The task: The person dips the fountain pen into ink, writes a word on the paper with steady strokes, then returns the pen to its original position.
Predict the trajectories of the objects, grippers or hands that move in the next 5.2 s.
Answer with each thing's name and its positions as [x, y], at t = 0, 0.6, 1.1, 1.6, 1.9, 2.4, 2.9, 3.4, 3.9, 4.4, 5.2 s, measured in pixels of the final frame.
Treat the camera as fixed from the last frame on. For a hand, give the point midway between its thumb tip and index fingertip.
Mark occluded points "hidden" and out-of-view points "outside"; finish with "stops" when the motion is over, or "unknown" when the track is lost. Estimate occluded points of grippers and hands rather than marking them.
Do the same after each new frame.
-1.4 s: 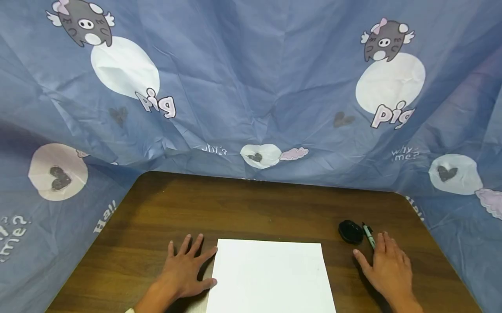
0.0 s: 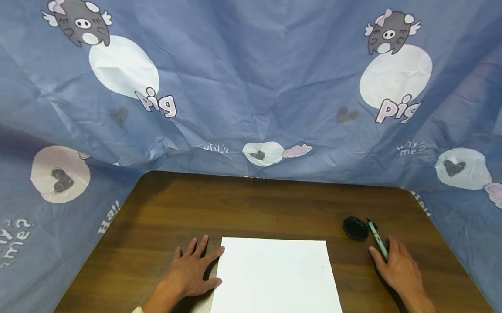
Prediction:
mint green fountain pen: [378, 239] [377, 239] [377, 238] [384, 236] [385, 234] [385, 233] [387, 231] [390, 231] stops
right hand: [372, 236] [369, 241] [371, 240] [379, 239] [380, 237] [380, 232] [378, 228] [379, 226] stops

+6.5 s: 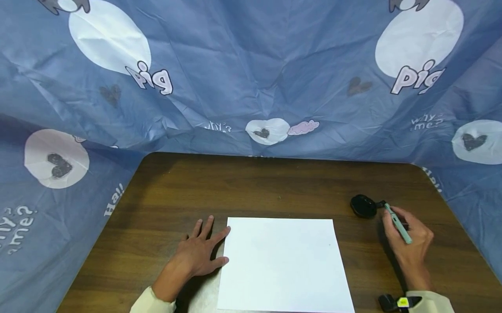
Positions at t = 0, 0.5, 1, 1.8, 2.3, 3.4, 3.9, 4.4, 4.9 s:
mint green fountain pen: [398, 223] [396, 226] [396, 226] [393, 223] [386, 220] [387, 218] [388, 218] [388, 216] [386, 214]
right hand: [381, 208] [377, 208] [377, 208] [373, 207] [366, 206] stops

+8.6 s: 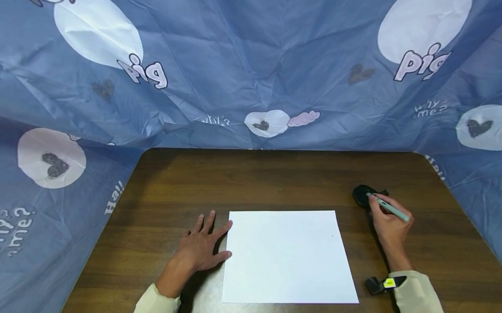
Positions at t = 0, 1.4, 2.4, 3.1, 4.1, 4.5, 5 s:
mint green fountain pen: [388, 207] [367, 203] [336, 205] [314, 208] [288, 216] [284, 216] [280, 219]
right hand: [365, 193] [342, 192] [313, 196] [293, 199] [269, 211] [267, 212] [262, 216]

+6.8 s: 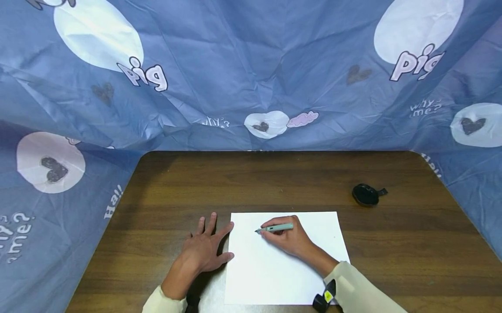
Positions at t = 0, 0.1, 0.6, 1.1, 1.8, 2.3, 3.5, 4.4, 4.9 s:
mint green fountain pen: [275, 228] [275, 228] [276, 228] [279, 229] [283, 229] [287, 229] [291, 229] [309, 227] [315, 227]
right hand: [259, 227] [259, 228] [260, 228] [262, 228] [265, 227] [268, 228] [272, 227] [289, 225] [294, 224]

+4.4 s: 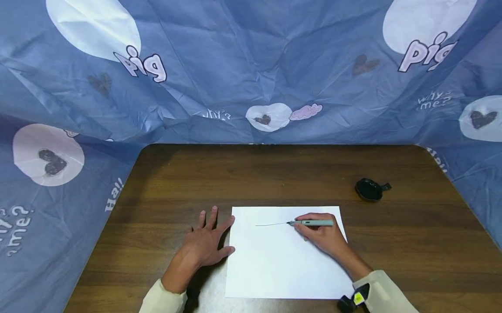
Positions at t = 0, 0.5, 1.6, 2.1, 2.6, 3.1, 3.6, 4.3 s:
mint green fountain pen: [311, 223] [317, 223] [333, 222] [333, 218] [316, 216] [304, 216] stops
right hand: [290, 220] [296, 219] [310, 219] [310, 214] [295, 213] [284, 212] stops

